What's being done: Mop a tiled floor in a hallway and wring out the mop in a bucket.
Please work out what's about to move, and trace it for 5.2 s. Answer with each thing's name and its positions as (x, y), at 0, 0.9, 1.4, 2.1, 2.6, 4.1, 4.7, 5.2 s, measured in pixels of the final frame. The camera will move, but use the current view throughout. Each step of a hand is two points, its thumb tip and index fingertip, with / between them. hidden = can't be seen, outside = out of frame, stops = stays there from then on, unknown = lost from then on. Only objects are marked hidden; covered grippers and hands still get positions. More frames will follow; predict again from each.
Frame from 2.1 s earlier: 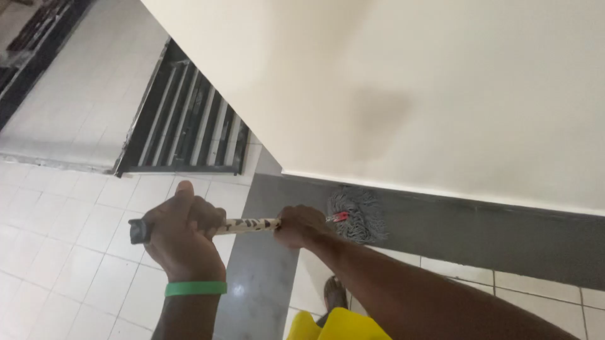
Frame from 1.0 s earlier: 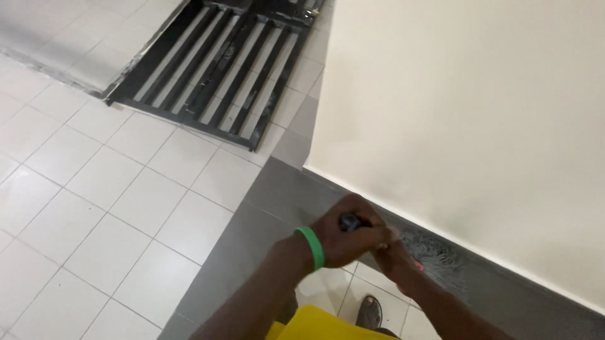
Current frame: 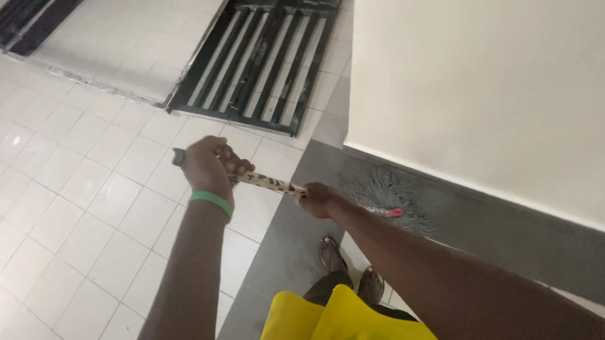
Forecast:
grey string mop with spotted handle: (381, 199) (316, 229) (192, 214) outside outside outside outside outside
left hand: (221, 140)/(219, 154) (199, 179)/(186, 208) (68, 207)/(73, 234) outside outside outside outside outside
right hand: (294, 199)/(300, 203) (278, 206)/(285, 212) (166, 222)/(189, 229) outside outside outside outside outside

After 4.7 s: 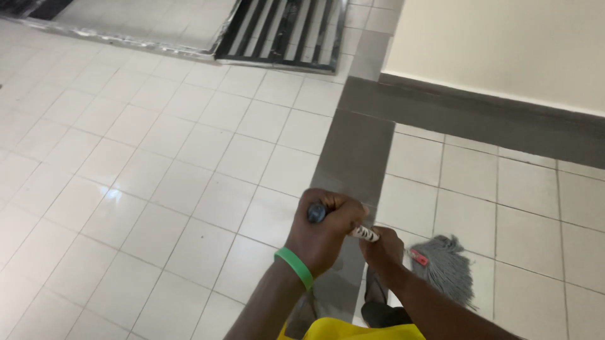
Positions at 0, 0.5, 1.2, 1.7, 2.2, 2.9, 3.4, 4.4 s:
grey string mop with spotted handle: (437, 266) (277, 213) outside outside outside outside outside outside
left hand: (358, 210)/(347, 233) (181, 235)/(169, 279) (314, 339)/outside outside outside outside outside outside
right hand: (363, 237)/(365, 243) (246, 231)/(259, 228) (350, 322)/(357, 326) outside outside outside outside outside

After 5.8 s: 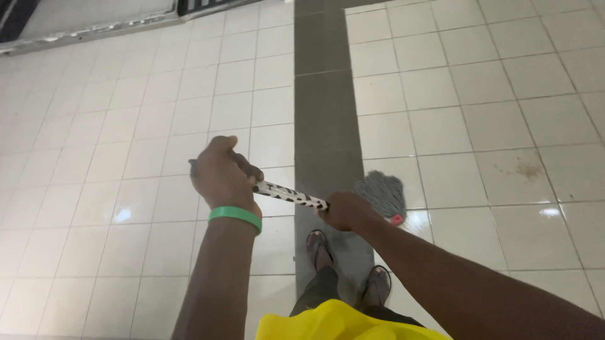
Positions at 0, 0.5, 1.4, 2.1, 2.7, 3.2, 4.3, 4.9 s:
grey string mop with spotted handle: (382, 198) (534, 318) (242, 280) outside outside outside outside outside
left hand: (226, 139)/(228, 158) (507, 266)/(475, 271) (64, 324)/outside (169, 305)/outside outside outside outside outside
right hand: (314, 210)/(330, 216) (466, 299)/(473, 308) (214, 261)/(221, 262) (298, 315)/(314, 312) outside outside outside outside

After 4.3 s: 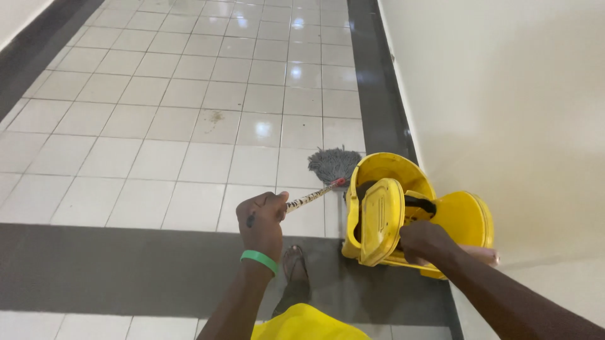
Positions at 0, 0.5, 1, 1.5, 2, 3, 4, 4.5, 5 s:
grey string mop with spotted handle: (335, 168) (348, 301) outside outside outside (377, 201) (424, 104) (450, 95) (447, 127)
yellow mop bucket with wringer: (406, 217) (433, 325) outside outside hidden hidden hidden hidden hidden
left hand: (283, 193)/(276, 216) (260, 334)/outside outside outside outside (349, 299)/(355, 312) (467, 98)/(458, 117) (528, 71)/(515, 90) (524, 146)/(517, 166)
right hand: (414, 248)/(412, 244) outside unknown

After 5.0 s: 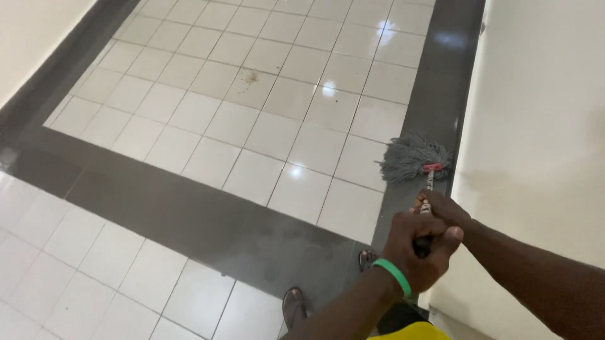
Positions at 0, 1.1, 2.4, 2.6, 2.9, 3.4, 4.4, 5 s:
grey string mop with spotted handle: (419, 161) outside outside (28, 326) outside outside outside outside
left hand: (457, 234)/(433, 257) (291, 293)/(258, 320) outside outside outside outside outside outside
right hand: (415, 211)/(417, 209) outside (6, 323)/(22, 322) (62, 316)/(74, 317) outside outside outside outside/(104, 332)

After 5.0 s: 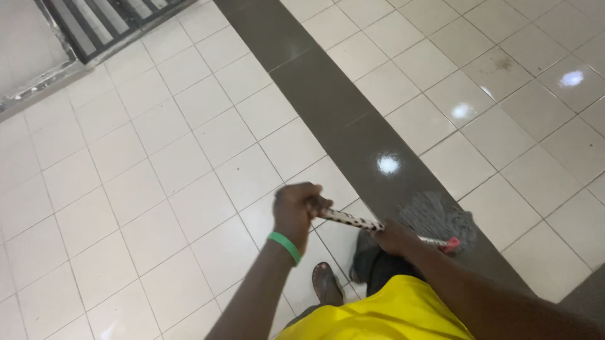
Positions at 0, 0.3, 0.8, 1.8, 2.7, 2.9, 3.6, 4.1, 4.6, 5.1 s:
grey string mop with spotted handle: (436, 225) (481, 206) (399, 33) outside outside outside outside outside outside outside
left hand: (319, 182)/(310, 201) (401, 135)/(391, 150) outside outside outside outside outside outside outside outside
right hand: (373, 230)/(380, 229) (400, 205)/(412, 210) (329, 53)/(330, 64) (292, 49)/(298, 54) outside outside outside outside outside outside

